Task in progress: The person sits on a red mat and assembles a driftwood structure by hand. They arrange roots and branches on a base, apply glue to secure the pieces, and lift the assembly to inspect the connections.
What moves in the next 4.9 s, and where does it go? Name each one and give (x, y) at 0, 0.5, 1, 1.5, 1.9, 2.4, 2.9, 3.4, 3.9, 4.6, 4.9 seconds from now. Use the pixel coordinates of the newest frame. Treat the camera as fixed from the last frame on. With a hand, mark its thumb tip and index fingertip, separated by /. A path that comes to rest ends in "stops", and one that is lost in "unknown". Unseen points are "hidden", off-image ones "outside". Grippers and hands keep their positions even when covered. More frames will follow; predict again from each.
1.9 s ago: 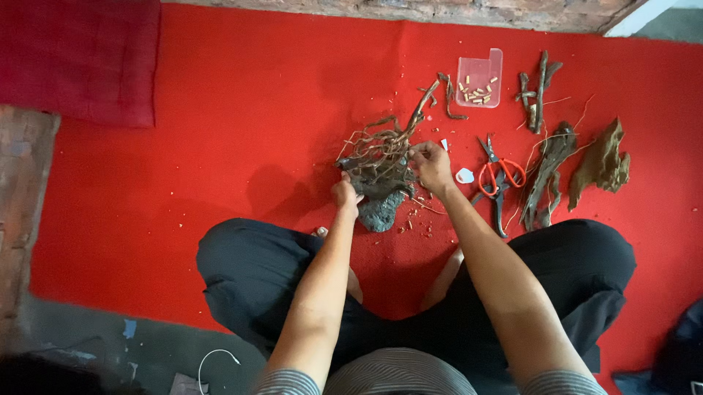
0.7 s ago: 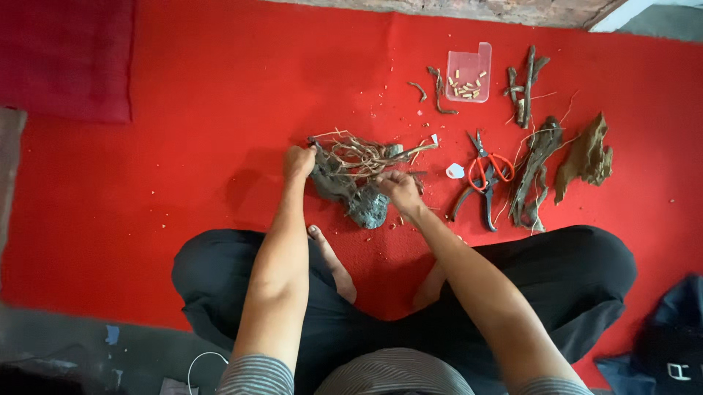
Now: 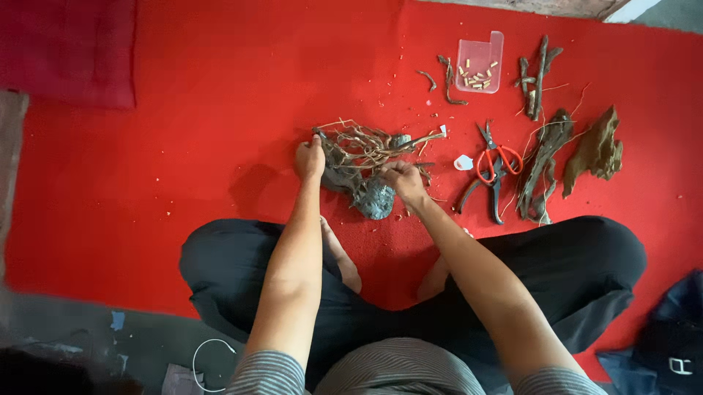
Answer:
driftwood and root assembly: (357, 154) (351, 161) stops
large gray rock: (375, 199) (375, 199) (375, 199) (380, 207) (386, 201) (398, 195) stops
thin curved root strand: (437, 200) (437, 200) (437, 200) (437, 200) (437, 200) (437, 200) (437, 200) (464, 207) (458, 201) (451, 193) (449, 189)
left hand: (316, 136)/(312, 145) (299, 147)/(306, 154) (319, 143)/(317, 151) (315, 142)/(314, 152) (318, 142)/(313, 150) (321, 147)/(315, 153) (317, 148)/(317, 156) (320, 146)/(317, 153) stops
right hand: (381, 168)/(381, 166) (385, 173)/(385, 171) (397, 194)/(397, 191) (387, 194)/(383, 189) (389, 190)/(386, 187) (414, 180)/(414, 179) (415, 178)/(416, 178) (424, 177)/(423, 176) (444, 175)/(443, 173) (445, 149)/(444, 147) (423, 165)/(421, 162)

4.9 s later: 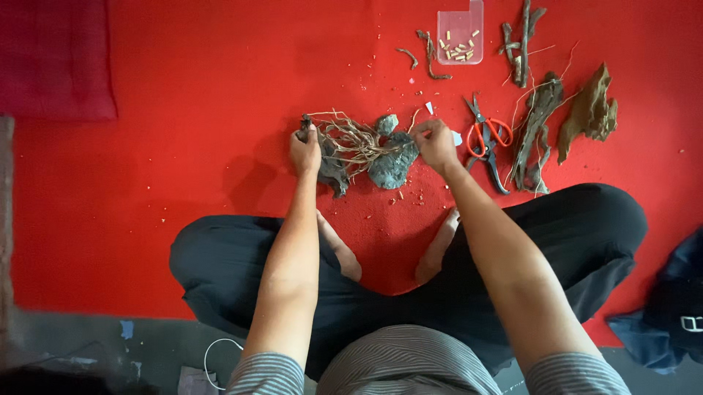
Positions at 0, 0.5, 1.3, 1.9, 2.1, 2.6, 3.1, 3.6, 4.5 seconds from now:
left hand: (312, 126)/(302, 132) (317, 127)/(294, 129) (318, 129)/(293, 122) (361, 165)/(359, 153) (361, 166)/(360, 155) (362, 164)/(361, 158) stops
right hand: (413, 135)/(411, 133) (389, 152)/(391, 148) (383, 153)/(383, 148) stops

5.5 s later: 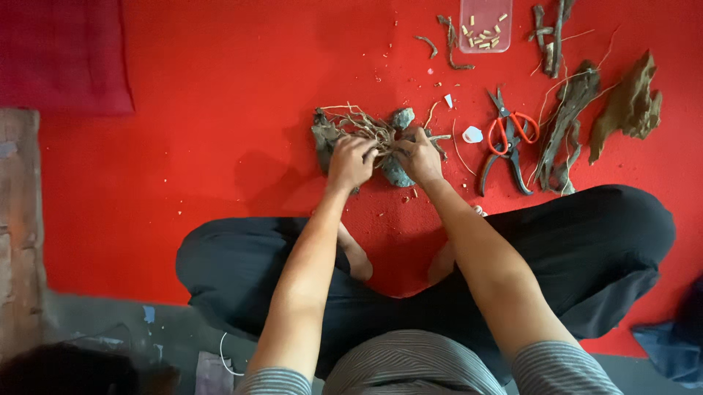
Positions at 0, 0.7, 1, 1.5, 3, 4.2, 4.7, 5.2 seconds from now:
left hand: (375, 152)/(379, 143) (354, 156)/(358, 152) (351, 157)/(359, 150) (342, 154)/(352, 146) (378, 159)/(377, 149) (376, 159)/(382, 154) stops

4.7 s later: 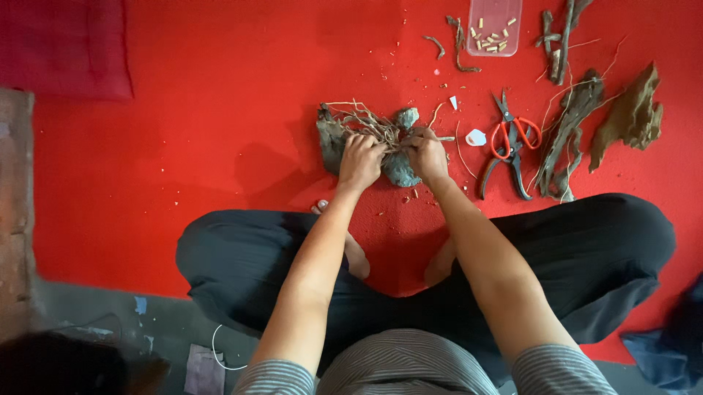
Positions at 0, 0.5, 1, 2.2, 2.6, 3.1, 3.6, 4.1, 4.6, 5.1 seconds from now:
right hand: (404, 148)/(400, 144) (404, 148)/(401, 143) (402, 150)/(401, 145) (403, 153)/(400, 146) (403, 151)/(399, 146) (400, 147)/(401, 143) (405, 150)/(420, 152) (417, 141)/(422, 154) (399, 143)/(410, 147) (400, 143)/(413, 147)

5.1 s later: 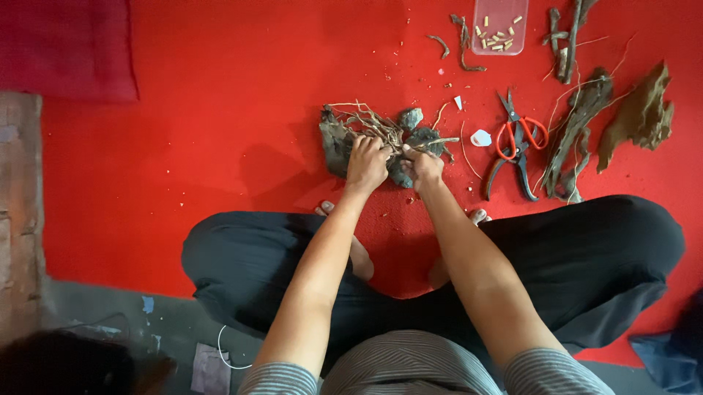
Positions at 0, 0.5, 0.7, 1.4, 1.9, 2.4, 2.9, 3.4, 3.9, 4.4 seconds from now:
driftwood and root assembly: (367, 131) (368, 136) (366, 134) (361, 127) (392, 133) (401, 153) (398, 149) (422, 150) (437, 153) (441, 154)
left hand: (384, 156)/(388, 153) (366, 152)/(319, 155) (369, 153)/(320, 152) (352, 136)/(322, 155) (355, 134)/(366, 145) (366, 150)/(373, 164) (358, 144)/(368, 156) (388, 150)/(393, 163) (401, 151)/(404, 162) (415, 147)/(403, 156)
right hand: (404, 146)/(418, 149) (404, 147)/(413, 149) (403, 147)/(410, 149) (381, 115)/(391, 113) (410, 90)/(425, 88) (417, 114)/(423, 108) (406, 111)/(416, 104) (441, 109)/(451, 102) (460, 119)/(471, 117) (463, 119)/(474, 117)

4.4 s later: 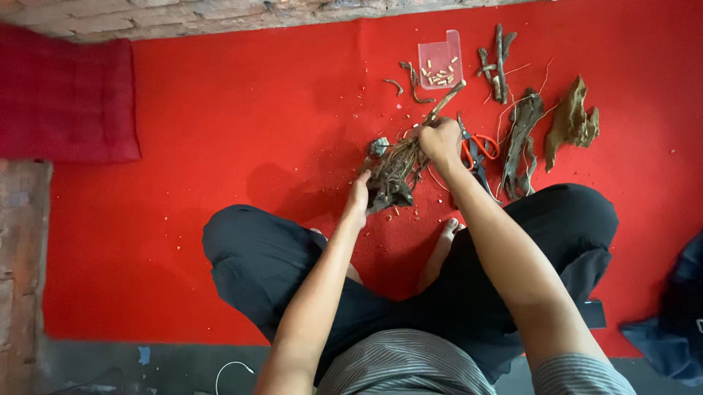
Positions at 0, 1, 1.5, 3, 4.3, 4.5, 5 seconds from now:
driftwood and root assembly: (400, 167) (404, 160) (414, 153) (416, 149) (418, 154) (419, 153) (414, 142)
left hand: (377, 163)/(372, 175) (388, 160)/(344, 154) (421, 161)/(411, 130) (424, 145)/(411, 136) (421, 150)/(414, 134) (421, 147)/(414, 134) (416, 143)/(409, 130)
right hand: (410, 135)/(420, 133) (420, 129)/(423, 134) (422, 125)/(428, 129) (425, 109)/(426, 130) (423, 135)/(429, 134) (422, 135)/(429, 133) (474, 150)/(474, 153)

